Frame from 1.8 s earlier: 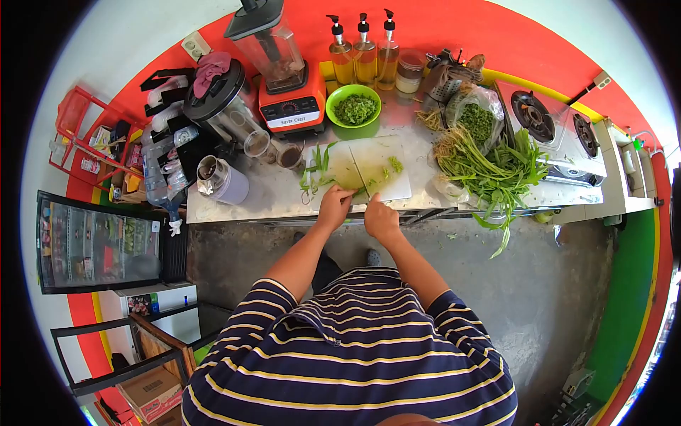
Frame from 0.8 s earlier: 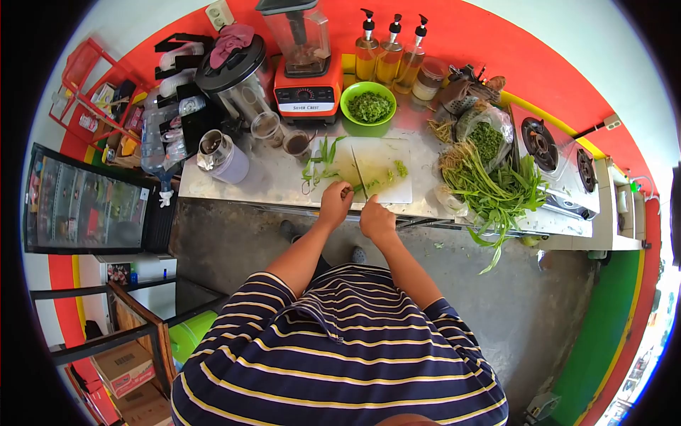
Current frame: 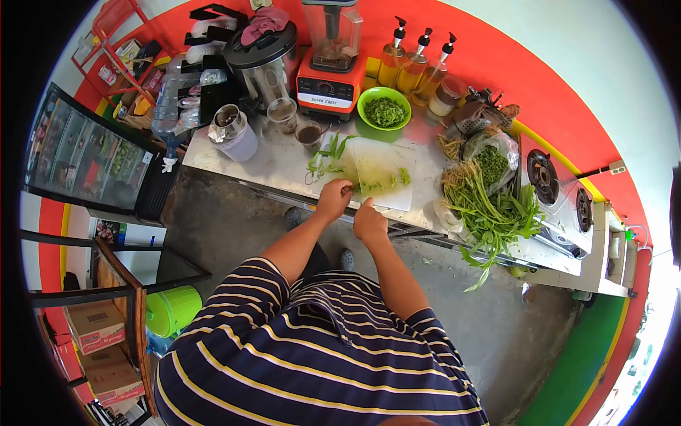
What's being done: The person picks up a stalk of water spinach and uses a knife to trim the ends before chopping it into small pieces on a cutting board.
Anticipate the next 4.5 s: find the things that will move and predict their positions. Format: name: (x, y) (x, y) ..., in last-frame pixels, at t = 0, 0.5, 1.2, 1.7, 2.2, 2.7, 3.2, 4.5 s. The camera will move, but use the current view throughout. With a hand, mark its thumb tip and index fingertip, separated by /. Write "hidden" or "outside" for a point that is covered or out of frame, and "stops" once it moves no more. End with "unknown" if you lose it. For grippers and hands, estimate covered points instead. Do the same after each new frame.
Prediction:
kitchen knife with black handle: (359, 181) (359, 184) (357, 188) (357, 180) (356, 180) (382, 184) (372, 187) (366, 180)
left hand: (351, 189)/(352, 185) (351, 190)/(351, 186) (349, 190)/(351, 186) (350, 188)/(351, 186) (352, 188)/(351, 185) (369, 184)/(368, 181) (364, 190)/(365, 187) (361, 188)/(359, 184)
right hand: (361, 212)/(371, 204) (360, 212)/(369, 205) (358, 216)/(367, 209) (360, 211)/(370, 201) (360, 206)/(366, 202) (380, 207)/(389, 206) (373, 208)/(382, 208) (366, 211)/(374, 201)

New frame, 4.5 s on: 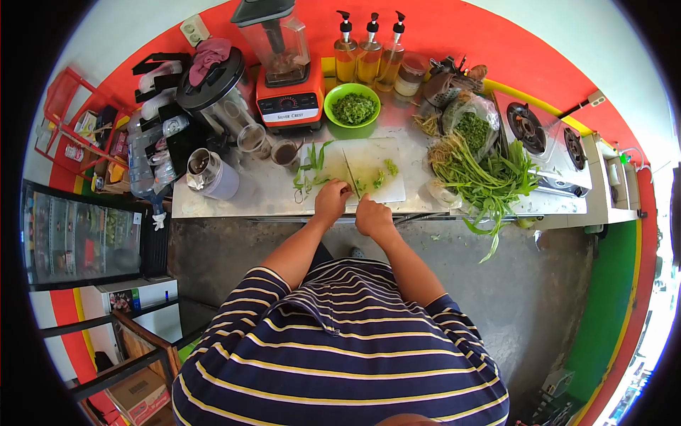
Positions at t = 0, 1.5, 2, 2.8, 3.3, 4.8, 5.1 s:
kitchen knife with black handle: (354, 182) (375, 199) (390, 176) (380, 188) (392, 194) (374, 186) (370, 177)
leafy water spinach stalk: (309, 182) (317, 184) (322, 171) (356, 182) (355, 187) stops
left hand: (351, 191)/(348, 188) (313, 186)/(312, 180) (320, 173)/(318, 171) (354, 181)/(354, 179) (337, 191)/(342, 181) (355, 187)/(359, 181) (354, 187)/(359, 185)
right hand: (362, 213)/(368, 201) (394, 211)/(396, 200) (406, 192)/(409, 188) (394, 205)/(396, 203) (404, 210)/(407, 210) (377, 206)/(386, 208) (375, 196)/(385, 194)

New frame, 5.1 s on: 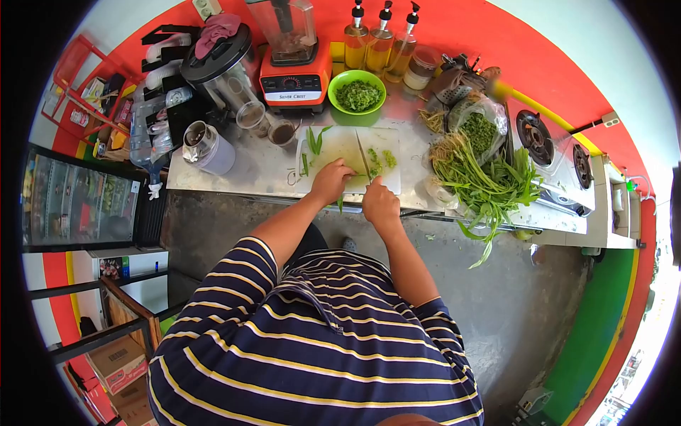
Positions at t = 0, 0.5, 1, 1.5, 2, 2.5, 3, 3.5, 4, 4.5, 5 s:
kitchen knife with black handle: (366, 166) (363, 168) (361, 166) (361, 166) (359, 162) (357, 165) (356, 164) (353, 165) (351, 165) stops
right hand: (369, 186)/(379, 185) (364, 190)/(374, 185) (365, 193)/(373, 186) (364, 191)/(374, 185) (362, 189)/(372, 185) (362, 190)/(370, 185) (361, 192)/(368, 185) (359, 192)/(367, 185) (357, 195)/(363, 188) (357, 193)/(364, 184) (351, 194)/(360, 185)

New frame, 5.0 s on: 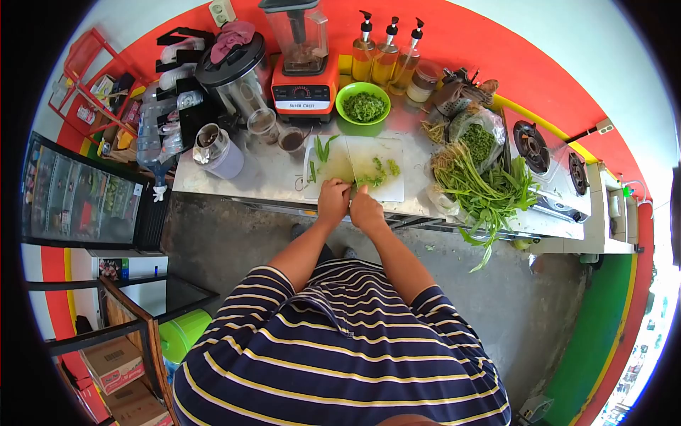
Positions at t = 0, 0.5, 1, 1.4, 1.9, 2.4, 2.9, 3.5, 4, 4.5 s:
kitchen knife with black handle: (353, 175) (352, 172) (370, 169) (363, 168) (357, 169) (357, 171) (356, 167) (356, 181) stops
leafy water spinach stalk: (350, 189) (347, 187) (350, 181) (355, 175) (352, 182) (347, 181) (348, 180) (350, 176) (349, 178) (344, 177)
left hand: (348, 186)/(350, 182) (348, 184)/(348, 182) (349, 179)/(348, 177) (356, 173)/(356, 170) (352, 175)/(354, 169) (351, 176)/(352, 170) (350, 178)/(351, 174) (349, 178)/(350, 174) (348, 179)/(349, 173) (344, 180)/(343, 177)
right hand: (357, 200)/(366, 192) (355, 199)/(362, 190) (375, 194)/(382, 188) (366, 189)/(376, 187) (359, 197)/(367, 190) (360, 199)/(368, 193) (359, 199)/(366, 194) (361, 213)/(367, 207) (360, 217)/(367, 210) (361, 222)/(368, 210)

